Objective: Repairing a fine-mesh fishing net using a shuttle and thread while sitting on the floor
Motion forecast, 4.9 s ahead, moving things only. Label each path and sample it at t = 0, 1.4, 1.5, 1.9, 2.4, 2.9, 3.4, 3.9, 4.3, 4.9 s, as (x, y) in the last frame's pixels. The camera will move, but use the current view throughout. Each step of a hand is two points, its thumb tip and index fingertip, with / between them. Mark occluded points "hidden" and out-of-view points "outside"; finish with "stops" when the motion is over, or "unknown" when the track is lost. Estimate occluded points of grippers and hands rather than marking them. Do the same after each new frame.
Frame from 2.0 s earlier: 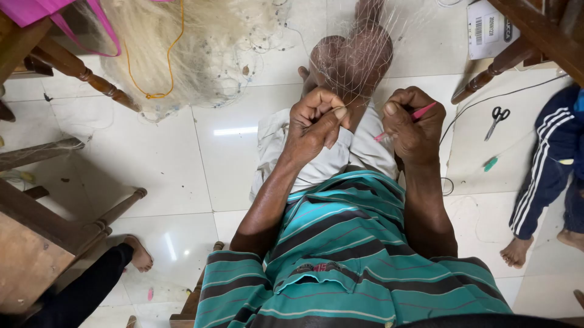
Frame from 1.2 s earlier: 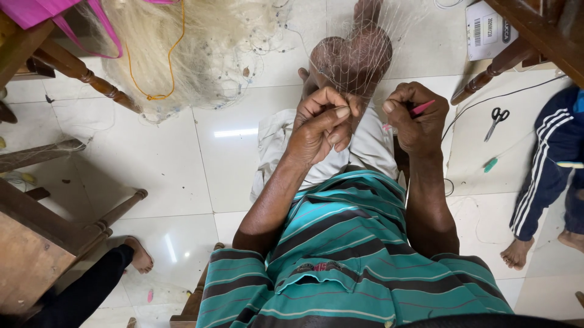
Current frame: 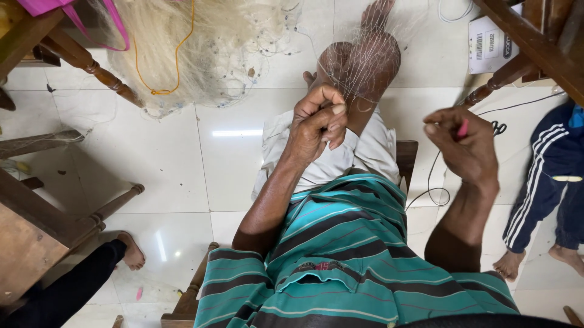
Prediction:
pink netting shuttle: (461, 133) (481, 182) (463, 172) (398, 175) (374, 124) (394, 119) (397, 123) (408, 127) (410, 127) (418, 144)
left hand: (340, 108)/(340, 106) (345, 105)/(345, 104) (343, 103)/(344, 103) (347, 100)/(351, 100) (349, 107)/(351, 106) (338, 104)/(339, 103) (338, 101)/(341, 97) (357, 109)/(358, 97) (360, 107)/(362, 104) (351, 102)/(353, 102)
right hand: (428, 129)/(427, 123) (484, 162)/(484, 166) (440, 152)/(436, 153) (370, 181)/(368, 188) (377, 94)/(357, 91) (378, 101)/(376, 104) (387, 103)/(387, 109) (383, 110)/(384, 117) (383, 114)/(384, 118) (431, 133)/(412, 111)

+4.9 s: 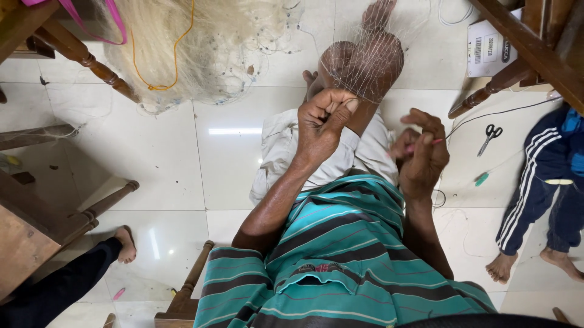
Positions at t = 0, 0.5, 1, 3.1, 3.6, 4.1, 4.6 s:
pink netting shuttle: (420, 147) (393, 144) (383, 130) hidden hidden (403, 138) (414, 140)
left hand: (355, 104)/(357, 103) (365, 108)/(367, 108) (371, 113)/(373, 112) (360, 112)/(363, 109) (366, 108)/(369, 111) (374, 118)/(376, 116) (355, 106)/(361, 99)
right hand: (433, 137)/(414, 114) (389, 140)/(382, 134) (382, 123)/(388, 117) unknown

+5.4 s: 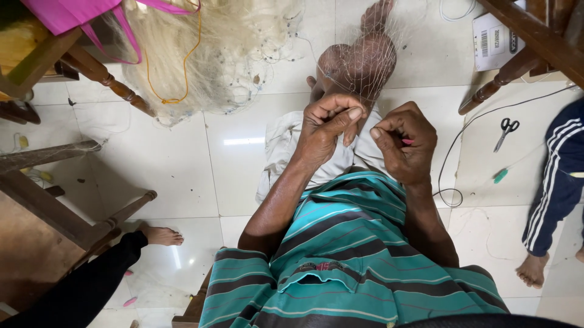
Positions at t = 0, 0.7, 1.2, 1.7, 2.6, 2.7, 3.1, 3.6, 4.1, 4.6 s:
pink netting shuttle: (406, 141) (408, 142) (405, 159) (394, 151) (395, 167) (389, 167) (384, 170) (387, 174) (391, 180) (394, 182)
fine-mesh fishing net: (365, 62) (372, 63) (368, 65) (368, 66) (370, 69) (369, 69) (371, 69) (373, 70) (378, 67) (391, 69)
left hand: (358, 110)/(362, 104) (358, 119)/(363, 117) (352, 119)/(356, 112) (335, 111)/(345, 105) (361, 128)/(361, 132) (359, 126)/(363, 130) (357, 123)/(366, 129) (361, 116)/(373, 126) (366, 118)/(385, 123) (384, 122)/(394, 133)
right hand: (375, 127)/(378, 130) (377, 126)/(380, 131) (373, 146)/(376, 149) (365, 139)/(369, 143) (359, 156)/(364, 160) (355, 156)/(359, 160) (350, 159)/(353, 163) (355, 162)/(356, 165) (359, 167)/(359, 170) (363, 169)/(362, 170)

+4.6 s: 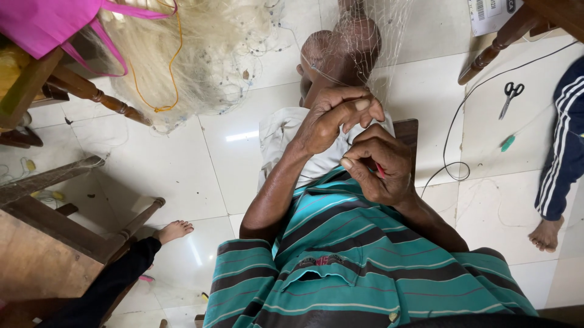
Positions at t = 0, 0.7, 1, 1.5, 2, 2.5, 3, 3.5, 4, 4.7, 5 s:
pink netting shuttle: (380, 169) (368, 172) (349, 170) (340, 177) (339, 172) (329, 185) (335, 200) (452, 41) (407, 100) (408, 110) (401, 111)
fine-mesh fishing net: (365, 49) (357, 54) (353, 54) (348, 55) (351, 56) (352, 54) (350, 50) (348, 54) (345, 58) (344, 61) (341, 61)
left hand: (364, 107)/(377, 117) (350, 111)/(366, 115) (344, 114)/(359, 116) (351, 120)/(355, 115) (350, 115)/(355, 112) (359, 114)/(354, 114) (347, 106)/(346, 115) (343, 121)/(344, 119) (336, 125)/(336, 124) (336, 131)/(336, 130) (337, 130)/(335, 130)
right hand: (346, 158)/(346, 159) (336, 161)/(338, 165) (319, 151)/(322, 158) (311, 154)/(312, 160) (314, 152)/(316, 157) (300, 162)/(304, 170) (300, 177)/(304, 185) (409, 44)/(429, 56) (396, 101)/(381, 72) (371, 119)/(369, 118) (367, 121)/(366, 116)

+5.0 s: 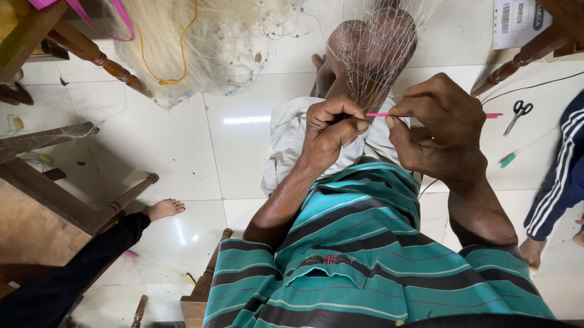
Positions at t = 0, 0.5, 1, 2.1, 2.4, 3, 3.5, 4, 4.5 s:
pink netting shuttle: (434, 115) (426, 116) (410, 120) (382, 112) (432, 198) (418, 174) (436, 249) (518, 222) (513, 232)
left hand: (361, 126)/(361, 126) (364, 131)/(363, 129) (375, 136)/(374, 134) (369, 117)/(375, 118) (368, 110)/(371, 111) (371, 110)/(367, 116) (367, 112)/(364, 115) (361, 107)/(362, 108) (366, 111)/(368, 112)
right hand: (394, 121)/(397, 115) (390, 124)/(396, 118) (380, 143)/(398, 127) (362, 140)/(358, 136) (443, 218)/(448, 219) (386, 159)/(386, 138) (401, 249)/(397, 245) (478, 207)/(492, 222) (504, 228)/(517, 231)

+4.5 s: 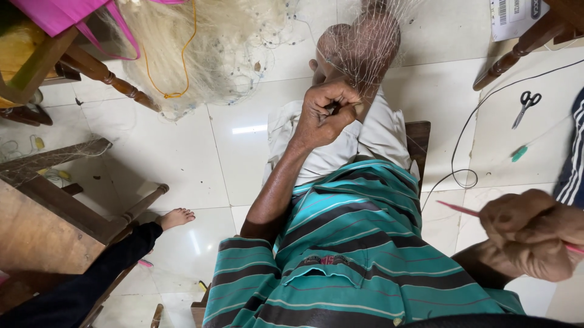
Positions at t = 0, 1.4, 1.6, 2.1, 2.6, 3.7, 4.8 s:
pink netting shuttle: (511, 226) (361, 176) (357, 175) (354, 177) (418, 217) (359, 195) (384, 120)
left hand: (356, 112)/(356, 112) (379, 114)/(375, 116) (380, 116)/(375, 120) (377, 110)/(373, 115) (348, 109)/(354, 107) (363, 108)/(362, 116) (350, 107)/(356, 109)
right hand: (502, 222)/(514, 225) (336, 180)/(345, 187) (332, 183)/(340, 188) (332, 185)/(341, 192) (392, 213)/(406, 224) (334, 206)/(348, 214) (379, 89)/(361, 86)

